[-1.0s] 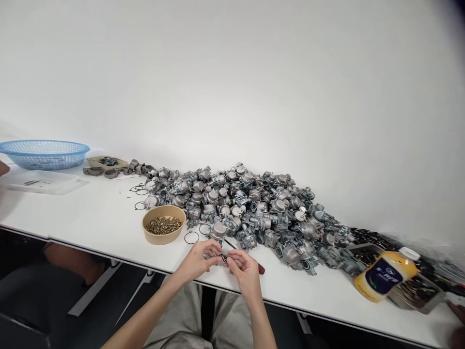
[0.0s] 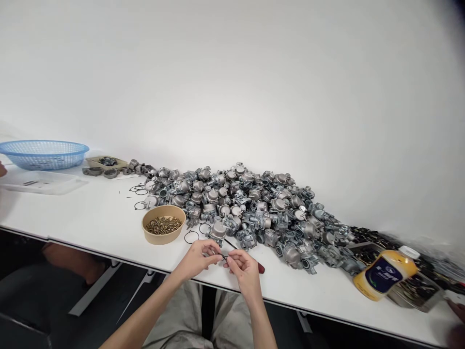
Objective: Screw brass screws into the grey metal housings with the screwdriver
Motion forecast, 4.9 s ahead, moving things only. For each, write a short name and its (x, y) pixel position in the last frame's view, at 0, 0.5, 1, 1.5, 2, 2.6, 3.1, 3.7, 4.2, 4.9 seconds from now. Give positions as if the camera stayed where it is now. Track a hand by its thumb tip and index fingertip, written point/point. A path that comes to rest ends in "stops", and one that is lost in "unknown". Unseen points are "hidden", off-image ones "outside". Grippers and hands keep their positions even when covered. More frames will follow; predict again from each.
black rubber O-ring: (224, 257) (224, 256) (224, 256) (224, 258) (227, 261) (227, 261) (225, 255) (230, 264) (229, 263) (226, 264)
left hand: (223, 257)/(220, 255) (223, 255)/(219, 254) (222, 253)/(219, 254) (220, 254)/(218, 254) (222, 258)/(221, 259) (220, 254)/(220, 256) (222, 251)/(220, 249) (226, 260)/(225, 257) (226, 262)/(224, 264) (225, 265)/(228, 270)
right hand: (227, 257)/(229, 256) (226, 259)/(226, 255) (227, 258)/(227, 260) (228, 257)/(228, 257) (235, 254)/(233, 253) (232, 259)/(229, 255) (229, 256)/(231, 254) (231, 254)/(229, 261) (230, 254)/(228, 262) (224, 260)/(220, 263)

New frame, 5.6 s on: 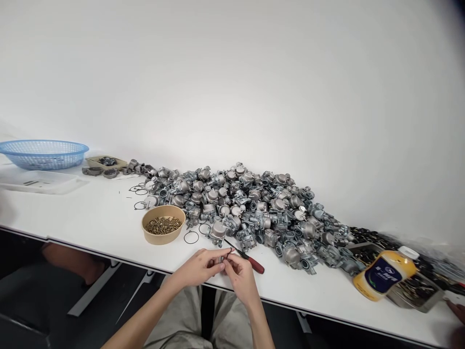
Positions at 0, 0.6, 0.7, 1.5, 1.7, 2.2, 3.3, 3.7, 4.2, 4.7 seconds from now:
black rubber O-ring: (227, 256) (226, 244) (226, 244) (222, 250) (222, 249) (223, 244) (221, 246) (219, 249) (216, 256) (218, 260)
left hand: (224, 265)/(231, 249) (222, 263)/(226, 237) (222, 263)/(226, 237) (224, 266)/(222, 263) (225, 264)/(218, 265) (222, 259)/(225, 244) (219, 250)/(222, 242) (219, 250)/(221, 246) (218, 246)/(218, 257) (216, 244)/(208, 261)
right hand: (224, 259)/(219, 264) (227, 258)/(230, 238) (227, 258)/(230, 238) (226, 258)/(222, 246) (225, 259)/(223, 243) (223, 261)/(224, 242) (225, 259)/(224, 241) (228, 270)/(221, 245) (227, 273)/(218, 250) (229, 269)/(218, 250)

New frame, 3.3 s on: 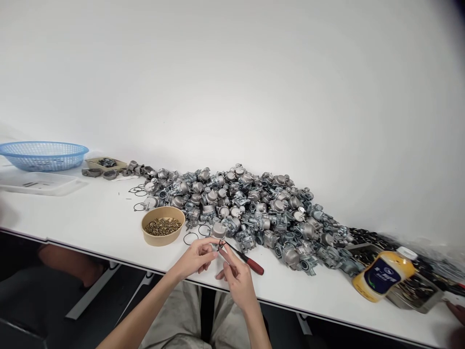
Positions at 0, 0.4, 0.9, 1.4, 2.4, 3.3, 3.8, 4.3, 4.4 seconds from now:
black rubber O-ring: (220, 247) (218, 250) (215, 257) (217, 261) (216, 275) (222, 269) (223, 264) (223, 258) (223, 258)
left hand: (219, 251)/(222, 243) (218, 251)/(221, 247) (218, 247)/(217, 258) (215, 245)/(208, 262) (221, 251)/(215, 275) (223, 253)/(214, 270) (224, 260)/(223, 266) (222, 259)/(221, 261) (222, 260)/(222, 262)
right hand: (224, 260)/(223, 242) (228, 272)/(221, 246) (227, 274)/(217, 251) (229, 270)/(218, 251) (223, 283)/(215, 277) (224, 263)/(225, 269) (226, 259)/(226, 262) (223, 264)/(223, 255) (223, 263)/(223, 253)

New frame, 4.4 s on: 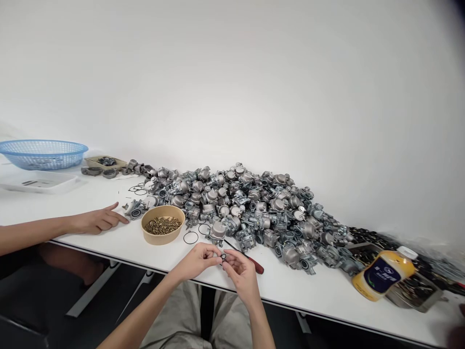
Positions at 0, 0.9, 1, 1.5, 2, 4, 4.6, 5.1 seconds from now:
black rubber O-ring: (223, 257) (224, 262) (223, 263) (222, 262) (222, 261) (244, 252) stops
grey metal housing with white insert: (134, 209) (134, 209) (134, 209) (134, 209) (134, 209) (134, 209) (130, 207) (190, 236)
right hand: (223, 262)/(223, 252) (223, 265)/(223, 264) (222, 265)/(223, 265) (220, 266)/(221, 266) (222, 259)/(223, 261) (238, 251)/(239, 245) (242, 252)/(239, 256) (244, 250)/(238, 252)

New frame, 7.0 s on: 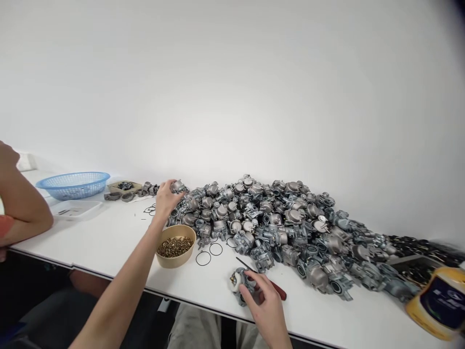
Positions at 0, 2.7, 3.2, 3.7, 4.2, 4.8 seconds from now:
grey metal housing with white insert: (243, 285) (231, 256) (241, 261) (236, 256) (223, 261) (225, 263)
grey metal domed cover: hidden (191, 223) (249, 259) (254, 257) (248, 256) (244, 258)
left hand: (185, 192)/(178, 182) (191, 227)/(186, 216) (247, 262)/(247, 254) (234, 273)/(235, 248) (225, 276)/(230, 242) (220, 276)/(224, 248)
right hand: (245, 284)/(246, 275) (234, 257)/(232, 243) (244, 266)/(251, 247) (247, 264)/(256, 248) (245, 265)/(253, 246) (243, 267)/(246, 247)

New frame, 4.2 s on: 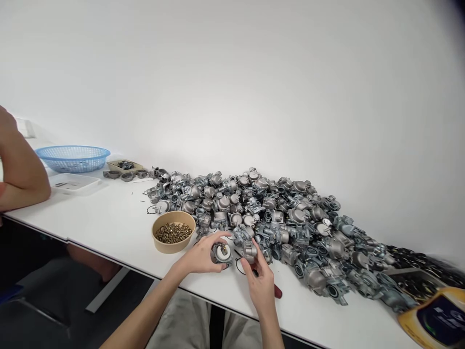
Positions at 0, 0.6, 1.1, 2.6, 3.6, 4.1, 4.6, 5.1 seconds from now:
grey metal housing with white insert: (222, 252) (224, 254) (223, 255) (225, 259) (230, 259) (226, 254) (232, 260) (232, 261)
grey metal domed cover: (248, 250) (244, 252) (244, 254) (242, 258) (245, 254) (238, 250) (235, 253) (235, 255)
left hand: (222, 267)/(230, 234) (218, 266)/(224, 239) (219, 264)/(223, 245) (231, 273)/(230, 255) (231, 260)/(230, 253) (226, 269)/(227, 248) (201, 230)/(203, 223) (176, 235)/(183, 229)
right hand: (245, 258)/(253, 240) (242, 260)/(247, 241) (242, 262)/(248, 241) (238, 263)/(244, 250) (246, 258)/(251, 253) (234, 254)/(243, 248) (237, 260)/(243, 248) (249, 259)/(249, 252)

